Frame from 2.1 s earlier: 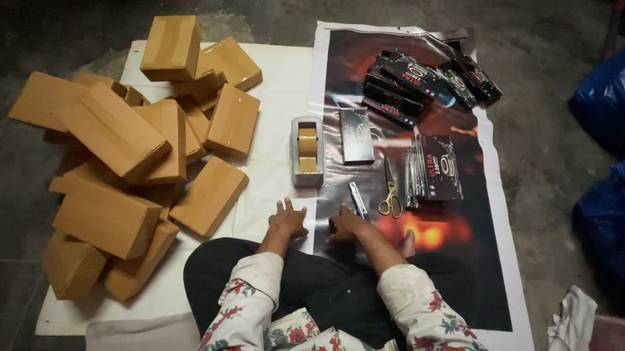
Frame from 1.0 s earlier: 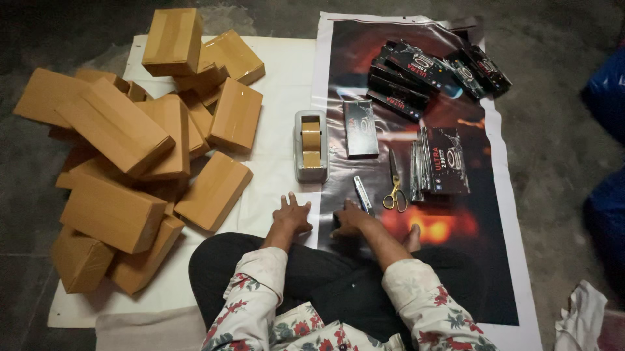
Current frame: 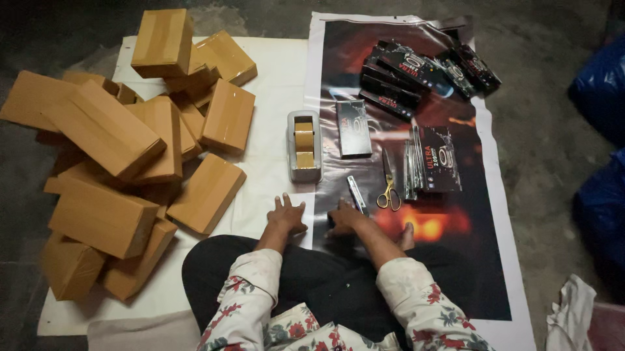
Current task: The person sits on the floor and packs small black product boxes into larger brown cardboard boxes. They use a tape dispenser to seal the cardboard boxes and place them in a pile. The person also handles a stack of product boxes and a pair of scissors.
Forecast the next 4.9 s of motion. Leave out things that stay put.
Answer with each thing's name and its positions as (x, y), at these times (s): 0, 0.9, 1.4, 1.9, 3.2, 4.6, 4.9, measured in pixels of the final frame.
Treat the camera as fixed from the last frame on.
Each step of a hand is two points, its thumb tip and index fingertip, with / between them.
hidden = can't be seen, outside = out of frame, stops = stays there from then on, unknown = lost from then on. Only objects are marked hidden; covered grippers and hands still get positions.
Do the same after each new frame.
left hand: (305, 229)/(304, 201) (299, 175)/(296, 170) (296, 213)/(310, 221) (291, 207)/(300, 225) (224, 163)/(273, 153) (234, 170)/(281, 153) (240, 165)/(271, 152)
right hand: (327, 238)/(330, 216) (325, 198)/(341, 167) (281, 283)/(293, 230) (283, 276)/(295, 229) (269, 221)/(286, 182) (258, 208)/(269, 194) (257, 225)/(265, 194)

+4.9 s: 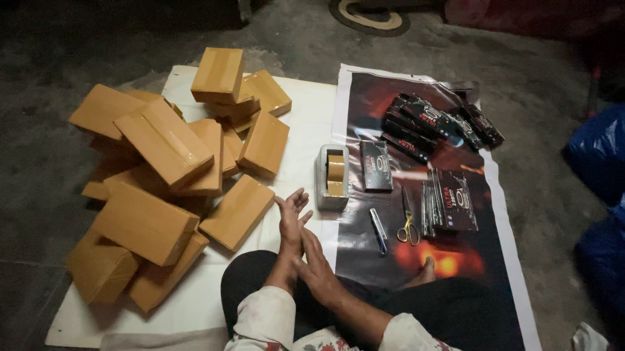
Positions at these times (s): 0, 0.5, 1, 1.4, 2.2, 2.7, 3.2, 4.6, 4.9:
left hand: (277, 199)/(302, 190) (329, 216)/(329, 203) (309, 198)/(327, 192) (355, 224)/(355, 213) (327, 213)/(335, 217) (335, 251)/(334, 243) (324, 256)/(313, 248) (321, 263)/(311, 256) (319, 266)/(310, 259)
right hand: (294, 256)/(301, 226) (340, 220)/(326, 217) (322, 216)/(315, 202) (341, 201)/(333, 198) (317, 260)/(304, 237) (327, 263)/(320, 229) (343, 267)/(346, 248) (344, 277)/(346, 254) (344, 278)/(345, 260)

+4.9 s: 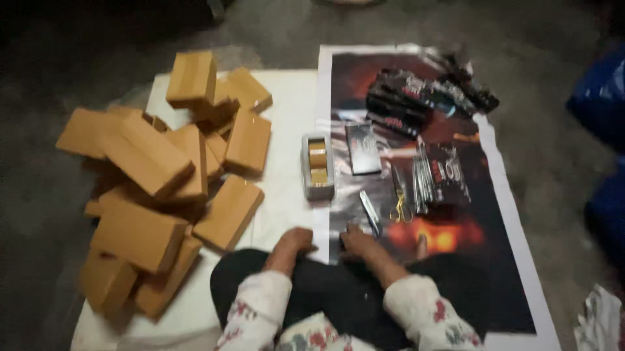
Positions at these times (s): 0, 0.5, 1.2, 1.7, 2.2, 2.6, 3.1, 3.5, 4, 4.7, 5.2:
left hand: (315, 252)/(307, 246) (315, 248)/(307, 243) (320, 264)/(315, 251) (317, 256)/(310, 247) (316, 257)/(306, 251) (313, 253)/(306, 245) (313, 258)/(306, 247) stops
right hand: (343, 260)/(343, 242) (344, 253)/(348, 237) (455, 153)/(450, 158) (387, 214)/(386, 201) (357, 243)/(360, 226) (360, 240)/(364, 218) (375, 214)/(402, 192) (367, 227)/(385, 203) (365, 228)/(383, 204) (366, 228)/(388, 202) (407, 189)/(435, 170)

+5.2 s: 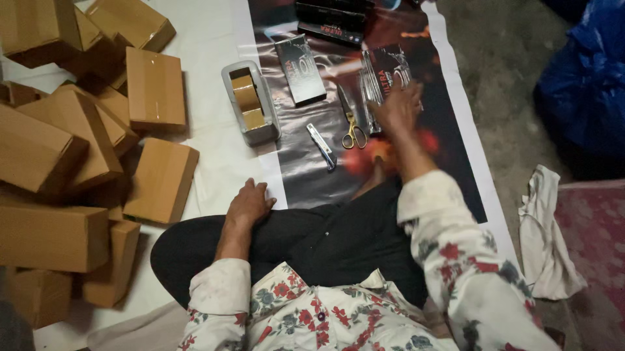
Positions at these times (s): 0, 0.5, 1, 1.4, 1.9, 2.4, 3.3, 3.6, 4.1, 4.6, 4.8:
flat black ULTRA product box: (394, 78) (403, 68) (393, 80) (395, 88) (389, 84) (392, 84) (390, 80) (388, 80) (389, 87) stops
right hand: (365, 107)/(395, 79) (395, 84)/(419, 70) (372, 117)/(403, 85) (373, 126)/(413, 89) (372, 120)/(409, 83) (374, 120)/(414, 84) (374, 116)/(418, 77) (368, 121)/(414, 81) (370, 124)/(413, 85) (356, 127)/(384, 117) (344, 154)/(366, 136)

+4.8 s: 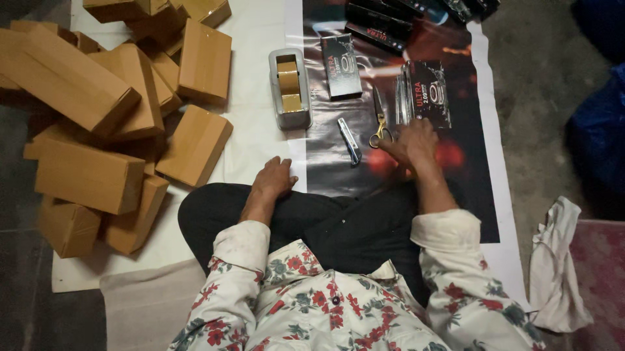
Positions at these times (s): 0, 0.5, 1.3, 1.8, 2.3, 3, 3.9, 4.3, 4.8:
flat black ULTRA product box: (430, 94) (434, 83) (428, 84) (429, 86) (437, 67) (435, 53) (426, 86) stops
right hand: (376, 145)/(399, 132) (402, 112)/(436, 83) (405, 113)/(449, 84) (406, 115)/(444, 89) (410, 98)/(459, 69) (406, 89)/(447, 59) (368, 126)/(369, 114) (375, 145)/(377, 132) (372, 145)/(374, 139)

